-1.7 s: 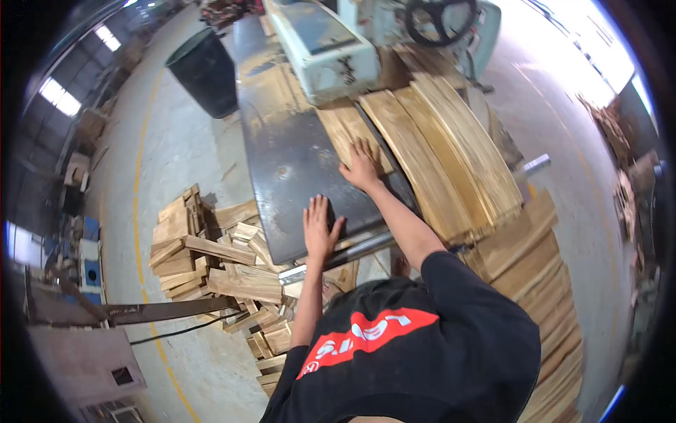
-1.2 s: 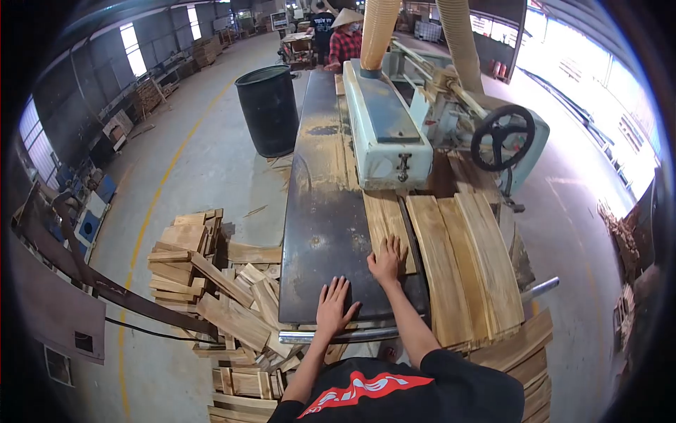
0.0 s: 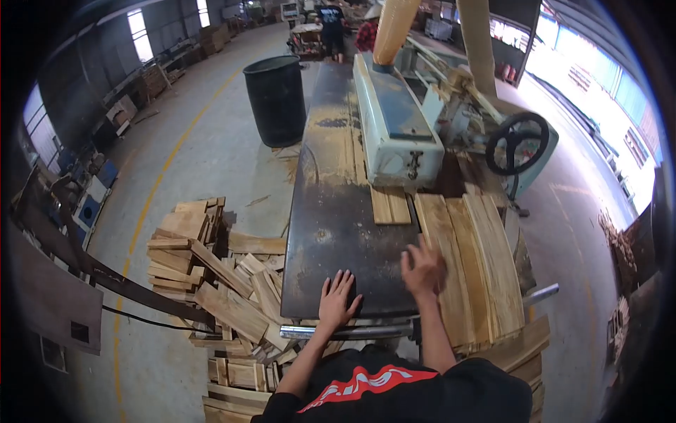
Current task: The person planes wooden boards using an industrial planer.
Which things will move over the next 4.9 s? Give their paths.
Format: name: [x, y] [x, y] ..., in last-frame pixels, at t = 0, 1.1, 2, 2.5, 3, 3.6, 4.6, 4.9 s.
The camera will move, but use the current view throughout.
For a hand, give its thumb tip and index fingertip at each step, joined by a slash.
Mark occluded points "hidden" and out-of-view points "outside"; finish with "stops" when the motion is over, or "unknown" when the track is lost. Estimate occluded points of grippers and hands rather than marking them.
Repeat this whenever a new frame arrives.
narrow pale wooden board: [444, 264] [429, 241] [396, 260] [402, 232] [402, 222] [401, 222] [393, 205] [393, 195]
right hand: [405, 255]/[411, 248] [438, 285]/[444, 280] [391, 311]/[401, 290] [388, 268]/[398, 252] [385, 245]/[393, 234] [383, 247]/[391, 236] [379, 214]/[383, 210] [444, 247]/[460, 231]

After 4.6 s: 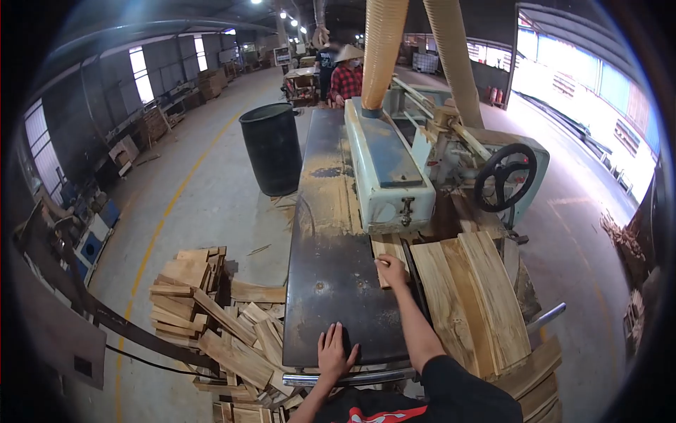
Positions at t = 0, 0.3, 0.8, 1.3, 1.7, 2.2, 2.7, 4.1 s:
cracked pale wooden board: [499, 291] [499, 291] [491, 292] [457, 296] [403, 313] [378, 311] [389, 310] [383, 317]
right hand: [376, 262]/[379, 258] [440, 291]/[455, 273] [485, 346]/[516, 316] [445, 355]/[477, 331] [450, 337]/[393, 333] [380, 360]/[401, 335] [398, 348]/[386, 345] [412, 323]/[394, 314]

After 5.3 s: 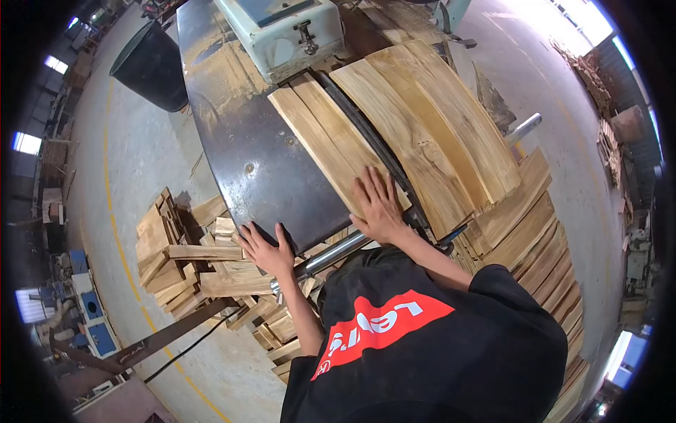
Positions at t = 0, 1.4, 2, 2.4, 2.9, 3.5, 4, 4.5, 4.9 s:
cracked pale wooden board: [336, 143] [314, 98] [314, 98] hidden hidden hidden hidden hidden hidden
light brown grained board: [472, 116] [472, 116] [470, 115] [401, 174] [377, 199] [332, 170] [342, 148] [326, 120] [316, 104]
right hand: [353, 216]/[357, 177] [349, 121]/[361, 90] [452, 147]/[475, 116] [434, 171]/[395, 178] [400, 168]/[347, 186] [328, 199]/[347, 160] [355, 211]/[355, 181] [329, 172]/[334, 141] [307, 141]/[314, 113]

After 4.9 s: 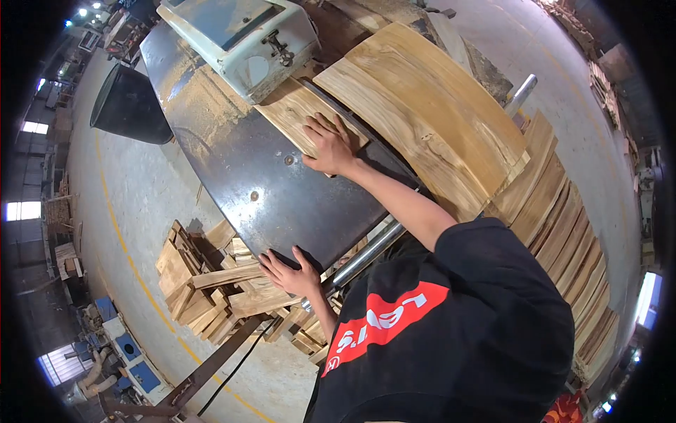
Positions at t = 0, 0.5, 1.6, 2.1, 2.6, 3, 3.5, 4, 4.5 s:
light brown grained board: [306, 116] [297, 126] hidden hidden hidden hidden hidden hidden hidden
wide orange-brown board: [459, 100] [459, 100] [387, 144] [317, 216] [302, 246] [300, 250] [314, 206] [318, 161] [304, 136]
left hand: [293, 247]/[267, 250] [294, 248]/[267, 251] [293, 248]/[267, 252] [316, 265]/[289, 263] [322, 298]/[307, 295] [368, 305]/[305, 294] [375, 280]/[328, 253] [373, 237]/[342, 209] [342, 202]/[308, 174]
right hand: [305, 156]/[306, 126] [305, 155]/[295, 120] [401, 166]/[425, 134] [343, 231]/[347, 197] [343, 249]/[340, 228] [349, 267]/[338, 253] [361, 239]/[358, 226] [351, 190]/[356, 170] [317, 164]/[318, 137]

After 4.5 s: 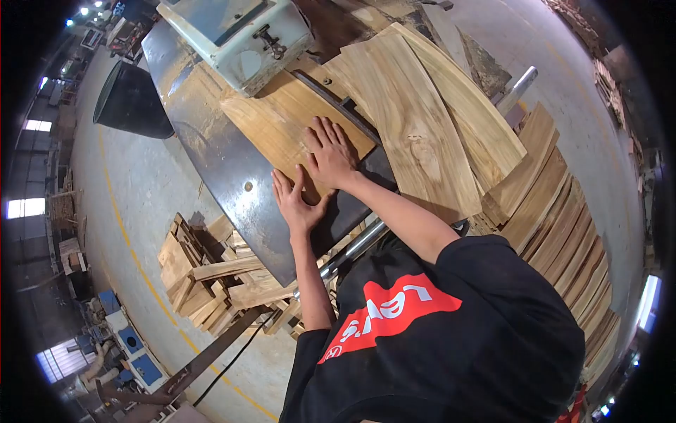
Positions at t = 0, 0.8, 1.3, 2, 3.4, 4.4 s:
wide orange-brown board: [296, 127] [275, 113] [247, 103] hidden hidden hidden
wide knotted wooden board: [410, 132] [410, 132] [410, 122] [377, 181] [331, 189] [286, 117]
left hand: [333, 192]/[299, 165] [341, 199]/[313, 189] [329, 195]/[313, 187] [357, 250]/[375, 235] [384, 260]/[343, 225] [334, 175]/[288, 144]
right hand: [309, 154]/[309, 127] [299, 132]/[315, 81] [388, 167]/[433, 108] [405, 169]/[375, 167] [374, 215]/[374, 187] [310, 136]/[311, 123]

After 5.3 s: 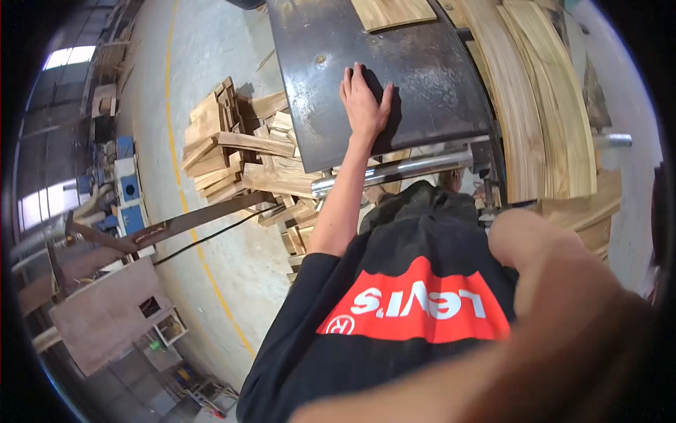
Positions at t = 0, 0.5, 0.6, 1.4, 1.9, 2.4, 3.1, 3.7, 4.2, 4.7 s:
narrow reddish-brown board: [512, 100] [512, 100] [512, 100] [510, 91] [457, 98] [422, 110] [420, 108] [427, 109] [428, 99] [429, 46]
left hand: [392, 88]/[357, 64] [384, 88]/[355, 68] [382, 88]/[358, 70] [385, 87]/[360, 65] [438, 208]/[408, 129] [441, 214]/[392, 140] [440, 218]/[394, 146] [453, 223]/[411, 134] [439, 201]/[416, 136] [456, 160]/[438, 111]
right hand: [420, 400]/outside outside [410, 413]/outside [490, 135]/[534, 108] [477, 133]/[460, 116] [463, 125]/[445, 115] [452, 137]/[448, 114] [456, 141]/[442, 121] [457, 134]/[459, 115] [456, 117]/[456, 102]

